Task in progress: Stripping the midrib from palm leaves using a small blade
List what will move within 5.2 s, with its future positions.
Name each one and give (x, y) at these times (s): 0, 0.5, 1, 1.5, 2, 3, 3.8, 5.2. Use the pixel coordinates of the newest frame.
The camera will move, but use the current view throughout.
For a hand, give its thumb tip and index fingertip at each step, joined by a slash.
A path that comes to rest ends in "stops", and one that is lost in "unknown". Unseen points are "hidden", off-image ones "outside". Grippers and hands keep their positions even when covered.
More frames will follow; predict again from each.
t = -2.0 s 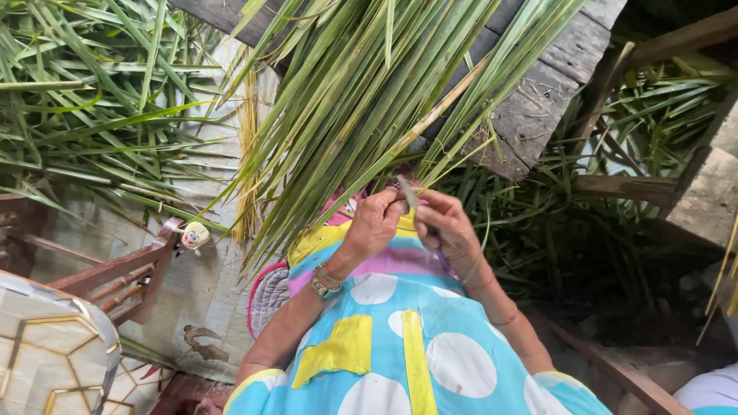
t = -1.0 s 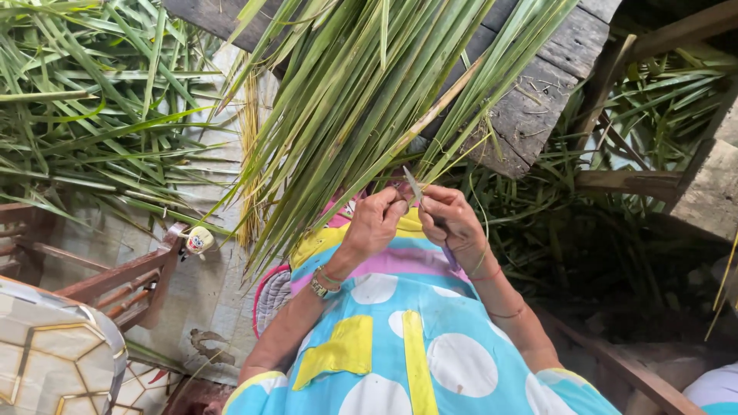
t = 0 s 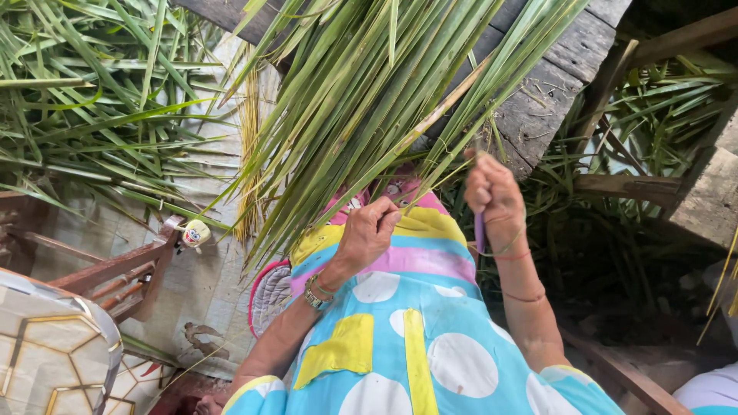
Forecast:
small knife with purple handle: (479, 196) (442, 214) (468, 213) (466, 206) (475, 192) (442, 205) (479, 194) (490, 190)
thin palm leaf midrib: (444, 179) (459, 162) (432, 180) (427, 186) (396, 191) (544, 107) (522, 118) (465, 165)
left hand: (398, 212)/(398, 219) (408, 205)/(407, 214) (389, 208)/(391, 220) (387, 221)/(386, 231) (365, 190)/(370, 175) (403, 191)/(408, 196) (376, 208)/(382, 218) (322, 228)/(326, 239)
right hand: (477, 162)/(466, 150) (433, 197)/(428, 190) (459, 183)/(450, 187) (467, 169)/(454, 159) (477, 166)/(468, 159) (434, 192)/(427, 167) (473, 160)/(467, 154) (498, 155)/(486, 142)

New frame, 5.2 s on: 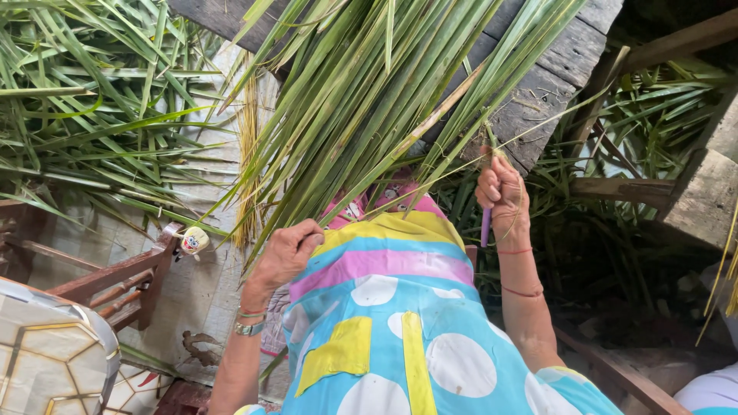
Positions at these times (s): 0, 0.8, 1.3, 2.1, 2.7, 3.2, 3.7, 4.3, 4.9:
small knife with purple handle: (487, 194) (478, 193) (475, 197) (455, 200) (456, 170) (470, 115) (602, 137) (611, 142) (482, 199)
thin palm leaf midrib: (461, 169) (243, 189) (240, 163) hidden hidden hidden hidden hidden hidden
green palm leaf with tan patch: (444, 105) (444, 105) (444, 105) (444, 105) (418, 100) (451, 142) (613, 83) (583, 97) (493, 89)
left hand: (321, 233)/(325, 244) (201, 219)/(207, 219) (221, 217)/(214, 215) (364, 178)/(359, 175) (335, 207)/(332, 208) (393, 268)/(394, 261) (428, 196)/(426, 167) (430, 171)/(433, 178) (411, 161)/(416, 157)
right hand: (493, 159)/(482, 147) (479, 166)/(473, 156) (476, 167)/(469, 158) (451, 181)/(446, 170) (448, 168)/(457, 146) (450, 103)/(462, 89) (686, 77)/(663, 79) (618, 112)/(616, 109) (482, 201)/(475, 195)

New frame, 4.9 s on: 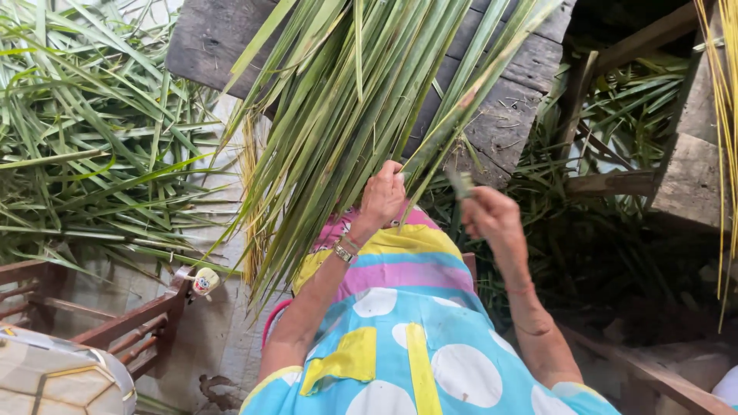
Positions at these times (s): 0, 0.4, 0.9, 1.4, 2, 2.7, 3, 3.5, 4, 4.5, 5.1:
small knife with purple handle: (467, 202) (427, 213) (425, 213) (434, 191) (446, 186) (493, 174) (515, 178) (596, 180) (484, 202) (414, 211) (459, 185)
green palm leaf with tan patch: (467, 101) (478, 112) (480, 109) (499, 120) (488, 130) (464, 152) (474, 147) (466, 162) (431, 125) (410, 100) (430, 86)
left hand: (398, 175)/(402, 172) (398, 181)/(399, 179) (395, 181)/(396, 181) (398, 192)/(400, 192) (397, 193)/(394, 196) (371, 201)/(376, 200) (351, 204)/(356, 206) (344, 192)/(338, 198) (375, 173)/(377, 176) (402, 142)/(407, 141) (414, 177)/(425, 173)
right hand: (467, 204)/(460, 199) (422, 213)/(417, 215) (418, 214)/(411, 214) (429, 182)/(424, 178) (438, 173)/(436, 171) (487, 151)/(485, 149) (509, 142)/(504, 139) (613, 147)/(623, 147) (472, 174)/(462, 174) (400, 176)/(401, 184) (455, 156)/(455, 160)

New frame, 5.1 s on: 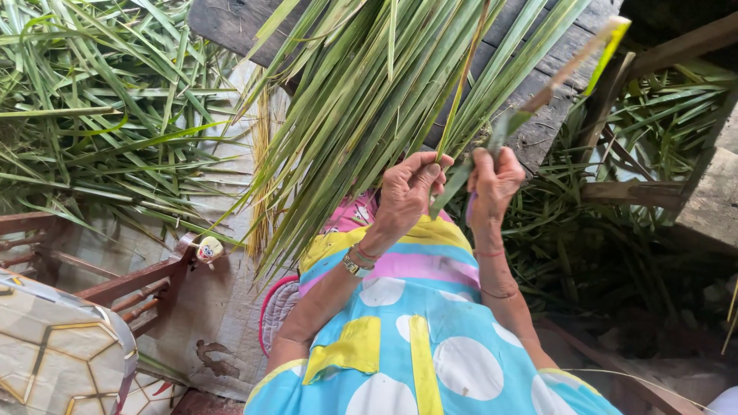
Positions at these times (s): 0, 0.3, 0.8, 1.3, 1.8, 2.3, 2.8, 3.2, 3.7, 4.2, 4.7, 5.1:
small knife with purple handle: (482, 179) (557, 185) (446, 216) (433, 211) (424, 213) (423, 218) (423, 221) (431, 217) (438, 210) (436, 209) (441, 210) (430, 212)
green palm leaf with tan patch: (466, 71) (478, 71) (487, 108) (481, 106) (480, 109) (474, 116) (472, 116) (477, 127) (493, 124) (491, 121) (450, 166) (454, 151)
left hand: (440, 166)/(452, 163) (430, 166)/(444, 161) (431, 182)/(432, 177) (406, 180)/(416, 185) (397, 177)/(409, 172) (404, 184)/(406, 189) (405, 194)/(407, 201) (393, 213)/(391, 228) (377, 217)/(377, 224) (397, 212)/(395, 216) (335, 247)/(338, 252) (394, 213)/(394, 213)
right hand: (481, 148)/(481, 153) (561, 157)/(559, 164) (437, 203)/(434, 180) (427, 196)/(424, 169) (416, 196)/(414, 167) (417, 203)/(412, 177) (419, 206)/(415, 185) (428, 202)/(427, 180) (435, 191)/(434, 173) (433, 189)/(431, 173) (438, 189)/(434, 175) (423, 192)/(422, 179)

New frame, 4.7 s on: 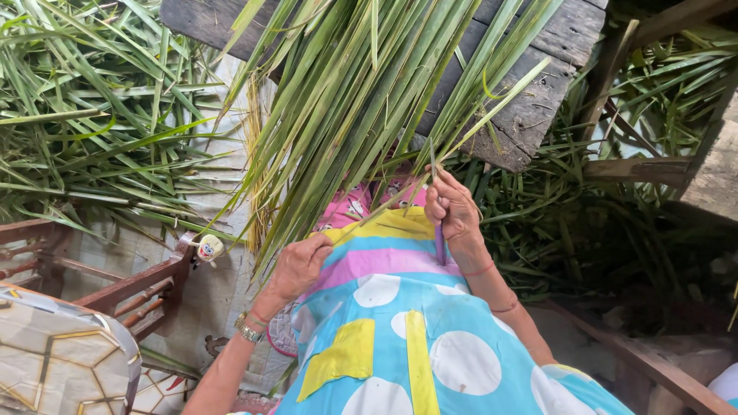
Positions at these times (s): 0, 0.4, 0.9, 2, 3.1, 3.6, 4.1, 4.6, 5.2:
small knife with purple handle: (437, 202) (425, 206) (419, 208) (428, 207) (432, 208) (428, 199) (451, 187) (411, 217) (408, 220)
green palm leaf with tan patch: (444, 157) (448, 141) (436, 160) (424, 175) (432, 176) (513, 122) (519, 117) (514, 116) (496, 114)
left hand: (330, 247)/(333, 251) (388, 209)/(389, 209) (392, 199)/(395, 201) (405, 202)/(407, 202) (405, 202)/(404, 204) (394, 198)/(402, 201) (377, 207)/(382, 210) (379, 192)/(382, 190) (388, 194)/(390, 199)
right hand: (434, 181)/(429, 166) (418, 185)/(416, 171) (413, 197)/(409, 180) (424, 191)/(419, 172) (427, 197)/(420, 183) (419, 187)/(410, 175) (449, 166)/(442, 154) (404, 212)/(397, 175) (403, 217)/(395, 184)

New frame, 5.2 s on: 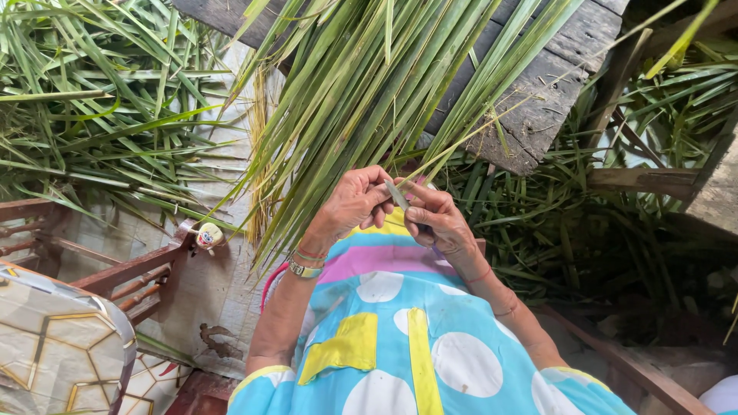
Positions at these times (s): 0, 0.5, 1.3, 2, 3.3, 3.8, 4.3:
small knife with purple handle: (413, 214) (414, 212) (434, 198) (437, 197) (456, 189) (462, 195) (459, 188)
green palm leaf with tan patch: (507, 111) (502, 108) (481, 118) (499, 120) (498, 123) (513, 127) (502, 119)
left hand: (393, 187)/(396, 192) (395, 186)/(399, 197) (399, 206)/(403, 214) (382, 218)/(386, 224) (382, 219)/(382, 222) (378, 216)/(383, 221) (371, 224)/(376, 230)
right hand: (408, 211)/(401, 178) (407, 206)/(402, 179) (431, 186)/(426, 166) (433, 187)/(428, 170) (453, 172)/(444, 161) (454, 171)/(444, 158) (457, 166)/(447, 154)

